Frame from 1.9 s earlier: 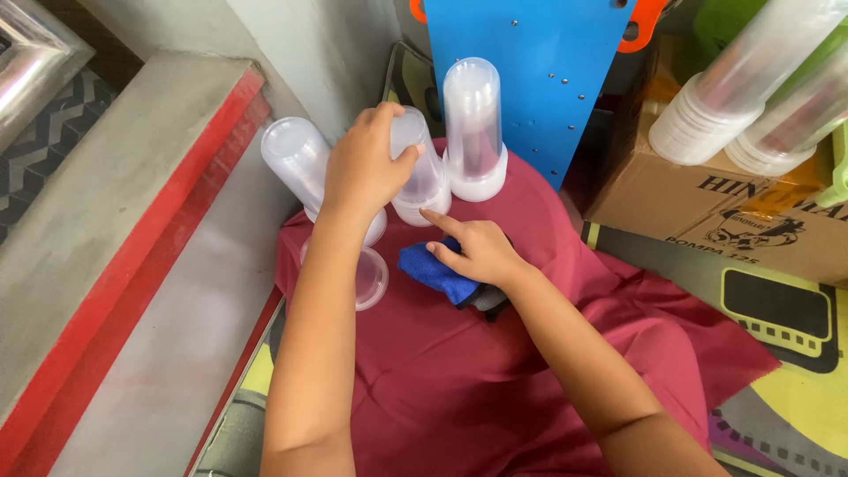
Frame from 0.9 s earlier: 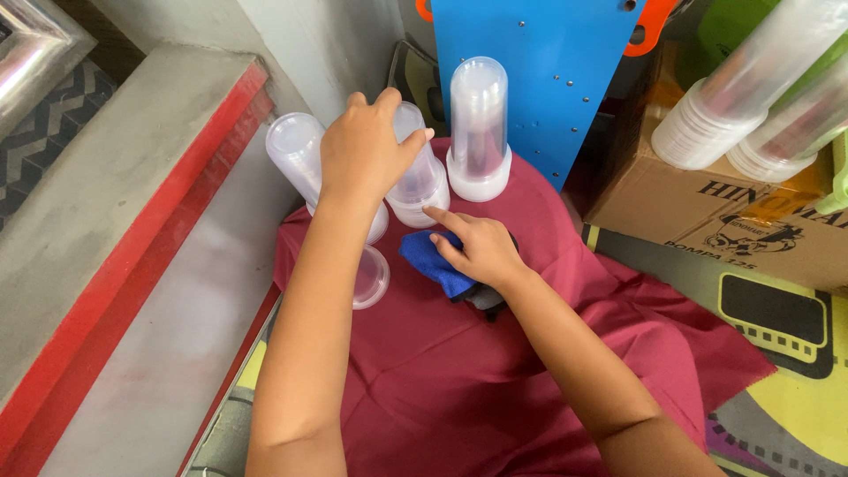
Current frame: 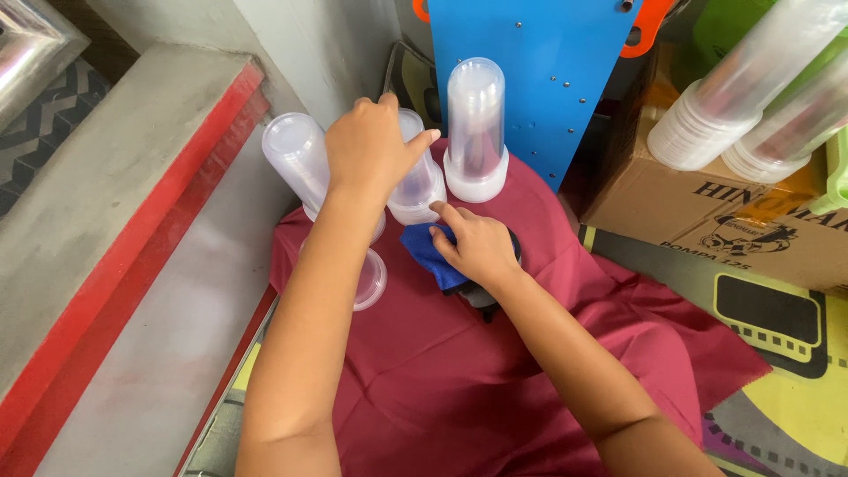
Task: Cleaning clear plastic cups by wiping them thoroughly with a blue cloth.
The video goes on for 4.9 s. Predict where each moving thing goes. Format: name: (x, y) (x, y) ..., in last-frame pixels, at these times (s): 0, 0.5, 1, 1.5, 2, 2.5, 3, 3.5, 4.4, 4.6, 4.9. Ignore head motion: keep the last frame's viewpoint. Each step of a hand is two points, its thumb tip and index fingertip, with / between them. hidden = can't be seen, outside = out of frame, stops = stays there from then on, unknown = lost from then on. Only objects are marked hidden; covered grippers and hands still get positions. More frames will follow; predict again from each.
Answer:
clear plastic cup: (409, 144) (410, 143) (397, 123) (420, 215) (427, 207) (432, 233) (443, 231) (457, 215) (443, 216) (443, 220) (433, 225)
blue cloth with grey and black edge: (447, 261) (446, 260) (447, 262) (479, 248) (474, 262) (476, 267) (464, 237) (470, 222) (450, 224) (451, 228) (444, 232)
left hand: (429, 134)/(391, 117) (428, 125)/(389, 122) (415, 111)/(362, 74) (401, 257)/(329, 210) (488, 244)/(370, 206) (486, 266)/(381, 207) (491, 269)/(449, 208) (485, 255)/(408, 195) (460, 257)/(428, 204) (457, 260)/(429, 207) (460, 269)/(416, 205)
right hand: (436, 232)/(432, 206) (439, 231)/(435, 207) (440, 229)/(438, 208) (511, 205)/(502, 200) (470, 210)/(468, 213) (479, 290)/(444, 244) (452, 241)/(471, 210) (464, 224)/(447, 196) (449, 247)/(436, 199) (451, 247)/(438, 197) (440, 259)/(428, 206)

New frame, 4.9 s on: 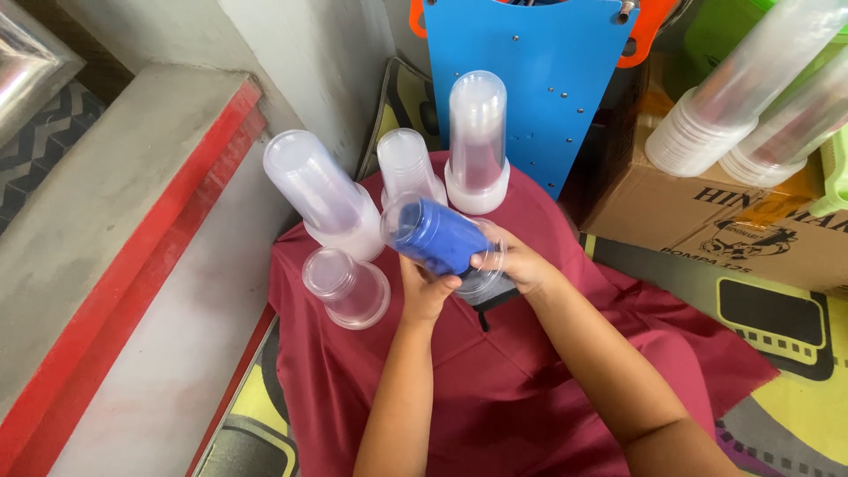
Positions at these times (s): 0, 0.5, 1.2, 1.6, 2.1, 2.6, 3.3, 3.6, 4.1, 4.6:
clear plastic cup: (440, 237) (442, 231) (442, 235) (444, 232) (445, 225) (445, 224) (444, 222) (440, 226) (443, 220) (448, 221)
left hand: (468, 281)/(421, 218) (453, 265)/(422, 213) (460, 270)/(422, 216) (475, 272)/(442, 220) (473, 267)/(410, 202) (474, 266)/(426, 211) (465, 262)/(410, 204) (464, 269)/(417, 209) (481, 258)/(412, 202) (483, 272)/(423, 205)
right hand: (449, 272)/(434, 218) (462, 250)/(444, 224) (460, 253)/(444, 218) (463, 250)/(443, 221) (458, 241)/(447, 217) (459, 237)/(450, 222) (460, 241)/(450, 221) (459, 243)/(448, 221) (455, 236)/(453, 215) (464, 236)/(453, 215)

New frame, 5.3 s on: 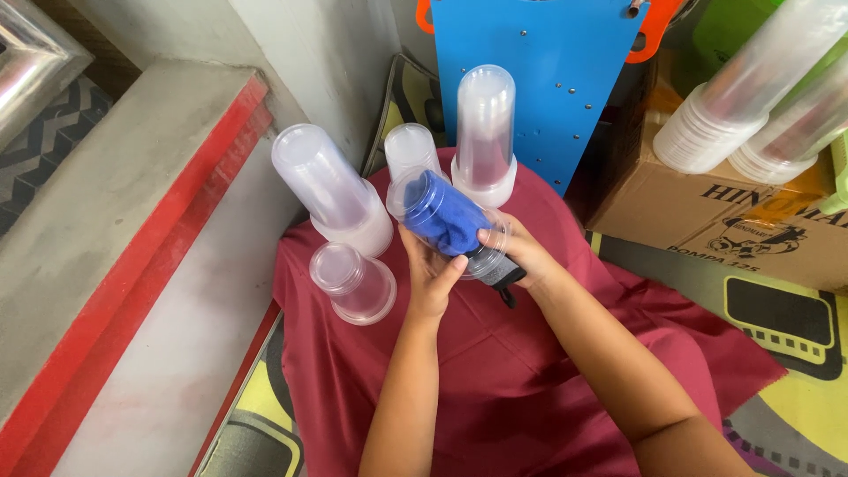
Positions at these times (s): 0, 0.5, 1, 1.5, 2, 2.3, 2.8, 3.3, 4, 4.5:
clear plastic cup: (445, 219) (442, 216) (440, 217) (439, 225) (428, 231) (404, 250) (422, 232) (453, 232) (460, 254) (457, 255)
blue cloth with grey and black edge: (456, 227) (452, 225) (450, 226) (449, 230) (449, 239) (460, 270) (497, 204) (498, 219) (477, 229) (502, 237)
left hand: (473, 255)/(419, 203) (467, 254)/(415, 206) (473, 260)/(412, 196) (464, 247)/(424, 208) (450, 252)/(394, 207) (446, 262)/(358, 236) (454, 230)/(374, 220) (481, 246)/(439, 211) (483, 257)/(456, 215) (480, 246)/(456, 214)
right hand: (466, 234)/(454, 219) (460, 239)/(459, 220) (458, 241)/(454, 221) (452, 240)/(455, 220) (464, 241)/(441, 231) (477, 294)/(441, 249) (494, 227)/(520, 167) (505, 226)/(531, 180) (477, 261)/(463, 241) (448, 229)/(445, 212)

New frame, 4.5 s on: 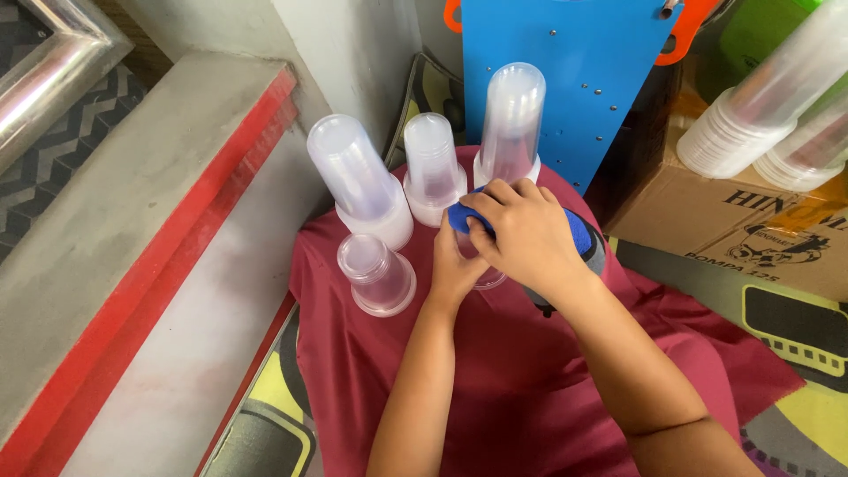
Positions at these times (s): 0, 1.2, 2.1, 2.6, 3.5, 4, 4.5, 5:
blue cloth with grey and black edge: (527, 233) (519, 226) (516, 228) (516, 223) (501, 234) (518, 232) (508, 242) (507, 243)
left hand: (503, 242)/(480, 209) (505, 253)/(480, 215) (452, 288)/(434, 255) (507, 250)/(485, 213) (505, 249)/(475, 209) (470, 245)/(446, 207) (494, 244)/(441, 205) (459, 235)/(446, 198)
right hand: (473, 223)/(471, 207) (451, 238)/(440, 223) (458, 232)/(450, 211) (463, 249)/(446, 228) (508, 204)/(493, 186) (540, 198)/(524, 177) (509, 211)/(497, 190) (507, 214)/(495, 194)

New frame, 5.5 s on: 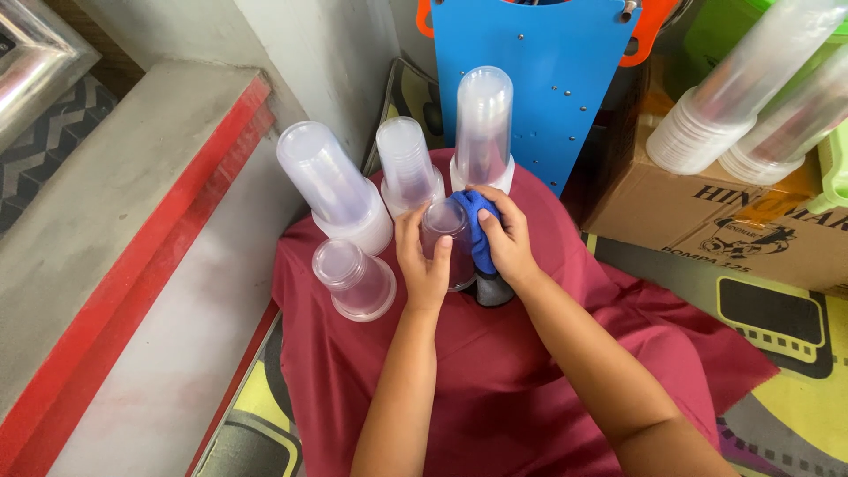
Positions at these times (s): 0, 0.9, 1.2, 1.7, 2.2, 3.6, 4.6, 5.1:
left hand: (448, 232)/(429, 206) (474, 243)/(424, 209) (471, 235)/(426, 199) (469, 237)/(430, 200) (463, 235)/(433, 201) (437, 231)/(419, 202) (438, 234)/(431, 228) (450, 235)/(452, 236)
right hand: (482, 210)/(470, 191) (482, 210)/(471, 191) (485, 208)/(475, 189) (486, 209)/(476, 188) (486, 208)/(476, 187) (474, 211)/(470, 187) (454, 225)/(470, 186) (452, 227)/(468, 186)

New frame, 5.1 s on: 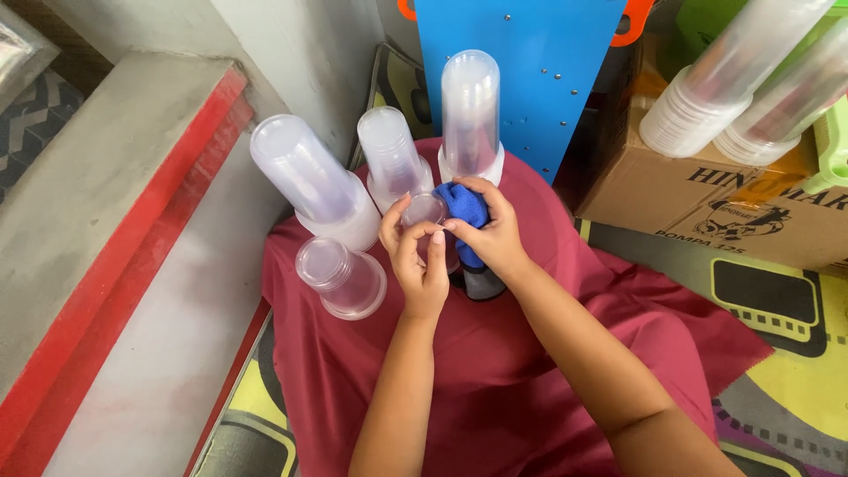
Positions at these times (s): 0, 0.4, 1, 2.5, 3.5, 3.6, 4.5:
left hand: (438, 232)/(440, 232) (436, 231)/(438, 233) (435, 230)/(438, 234) (457, 237)/(415, 202) (435, 228)/(416, 199) (441, 230)/(416, 199) (426, 231)/(417, 206)
right hand: (440, 223)/(456, 179) (441, 224)/(458, 179) (438, 229)/(460, 179) (470, 201)/(455, 184) stops

